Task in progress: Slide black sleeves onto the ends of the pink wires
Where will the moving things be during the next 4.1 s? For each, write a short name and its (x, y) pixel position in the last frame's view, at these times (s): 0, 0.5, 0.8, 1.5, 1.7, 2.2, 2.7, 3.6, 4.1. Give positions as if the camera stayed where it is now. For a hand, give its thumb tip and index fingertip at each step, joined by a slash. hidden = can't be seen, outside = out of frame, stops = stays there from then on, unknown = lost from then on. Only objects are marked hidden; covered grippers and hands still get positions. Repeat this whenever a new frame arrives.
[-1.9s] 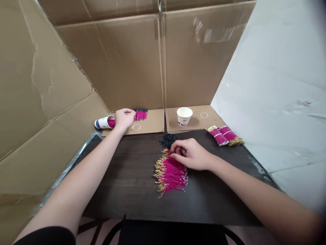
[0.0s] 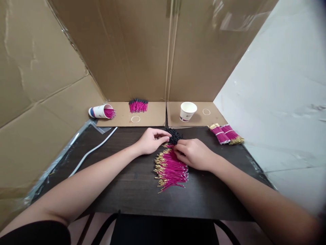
pink wire with gold terminal: hidden (176, 139) (177, 136) (175, 140) (175, 140) (174, 140) (174, 134) (149, 128) (149, 128)
small black sleeve: hidden (169, 138) (169, 136) (171, 139) (171, 139) (170, 139) (168, 131) (150, 121) (147, 122)
left hand: (170, 139)/(172, 137) (171, 138)/(170, 137) (171, 138)/(170, 137) (172, 141)/(172, 141) (172, 141)/(172, 141) (171, 140)/(172, 140) (175, 139)/(175, 135) (151, 126)/(149, 129) (151, 128)/(148, 129)
right hand: (176, 153)/(177, 154) (180, 138)/(179, 140) (181, 136)/(178, 137) (179, 139)/(176, 139) (178, 139)/(176, 139) (178, 140)/(177, 138) (178, 134)/(177, 139) (175, 152)/(174, 153) (177, 153)/(175, 155)

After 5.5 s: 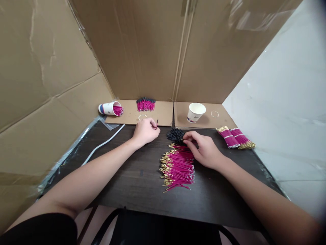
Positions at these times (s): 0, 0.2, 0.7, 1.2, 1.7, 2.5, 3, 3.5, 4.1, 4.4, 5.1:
left hand: (157, 130)/(156, 129) (159, 128)/(156, 128) (167, 133)/(168, 133) (174, 135)/(174, 137) (176, 137)/(176, 137) (177, 139)/(177, 140) (177, 139)/(178, 140) (178, 139)/(178, 140) (177, 139)/(177, 140) (178, 140)/(178, 139) (185, 139)/(183, 138)

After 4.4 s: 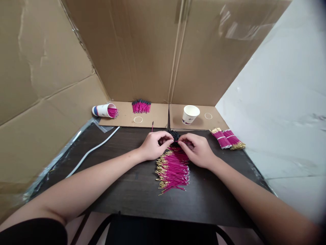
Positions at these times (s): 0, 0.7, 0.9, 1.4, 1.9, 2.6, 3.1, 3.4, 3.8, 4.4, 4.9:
pink wire with gold terminal: (176, 142) (179, 138) (175, 137) (166, 128) (150, 130) (152, 128) stops
small black sleeve: (174, 140) (169, 132) (168, 130) (161, 122) (151, 123) stops
left hand: (173, 142)/(173, 141) (180, 141)/(178, 140) (176, 135)/(172, 135) (170, 128)/(166, 131) (153, 126)/(149, 127) (168, 143)/(167, 144) (168, 148)/(169, 149) (169, 147)/(169, 148) (169, 147)/(170, 148) stops
right hand: (180, 143)/(179, 144) (179, 140)/(177, 143) (176, 141)/(177, 145) (176, 143)/(176, 146) (176, 145)/(177, 146) (180, 152)/(178, 152) (180, 153)/(179, 155) (186, 153)/(185, 155) (190, 152)/(191, 155) (193, 153)/(194, 155) (194, 152)/(195, 155)

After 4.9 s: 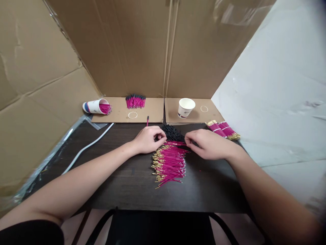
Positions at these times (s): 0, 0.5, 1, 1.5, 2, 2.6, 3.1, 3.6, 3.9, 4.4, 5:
pink wire with gold terminal: hidden (180, 130) (178, 137) (178, 136) (178, 136) (178, 136) (180, 125) (176, 125) (176, 126) (173, 131) (173, 131)
left hand: (165, 139)/(165, 140) (165, 139)/(165, 141) (165, 139)/(165, 141) (165, 139)/(164, 141) (165, 139)/(164, 141) (165, 139)/(164, 141) (165, 142)/(165, 142) (168, 138)/(169, 134) (167, 137)/(169, 133) (167, 137)/(169, 137) (165, 133)/(166, 133)
right hand: (189, 145)/(191, 148) (186, 141)/(181, 142) (183, 146)/(183, 148) (182, 145)/(185, 147) (182, 144)/(184, 145) (182, 144)/(184, 146) (182, 136)/(182, 137) (180, 135)/(176, 136) (180, 134)/(178, 126) (180, 131)/(179, 132) (182, 129)/(182, 132)

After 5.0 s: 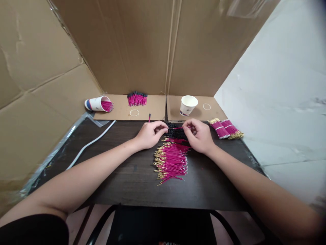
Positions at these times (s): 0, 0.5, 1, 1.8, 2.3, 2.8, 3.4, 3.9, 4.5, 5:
pink wire with gold terminal: (175, 129) (176, 129) (175, 130) (173, 132) (173, 131) (175, 127) (143, 118) (146, 123) stops
small black sleeve: (168, 129) (169, 131) (169, 130) (169, 132) (169, 131) (156, 120) (143, 109) (146, 116) stops
left hand: (167, 131)/(168, 130) (168, 131)/(168, 132) (168, 132)/(169, 132) (169, 132)/(169, 132) (169, 132)/(169, 132) (175, 130)/(174, 127) (146, 115)/(144, 118) (146, 118)/(145, 120) (170, 138)/(172, 138) (170, 141)/(172, 142)
right hand: (184, 127)/(184, 130) (183, 128)/(183, 130) (181, 129)/(180, 131) (178, 131)/(178, 133) (178, 132)/(178, 133) (177, 129)/(175, 132) (175, 134)/(174, 134) (178, 136)/(177, 138) (179, 145)/(177, 146) (184, 143)/(182, 146)

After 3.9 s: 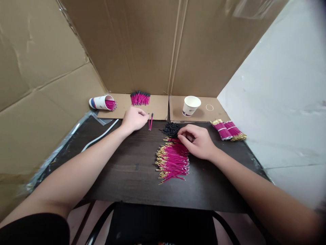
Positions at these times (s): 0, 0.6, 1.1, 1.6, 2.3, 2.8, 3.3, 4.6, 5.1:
left hand: (149, 117)/(147, 119) (172, 137)/(174, 137) (172, 141)/(174, 142) (172, 134)/(171, 135) stops
right hand: (180, 136)/(179, 138) (181, 145)/(179, 146) (185, 144)/(184, 146) (185, 146)/(186, 148) (183, 144)/(186, 147) (182, 145)/(186, 146) (183, 145)/(186, 146) (184, 144)/(187, 146) (182, 139)/(179, 140)

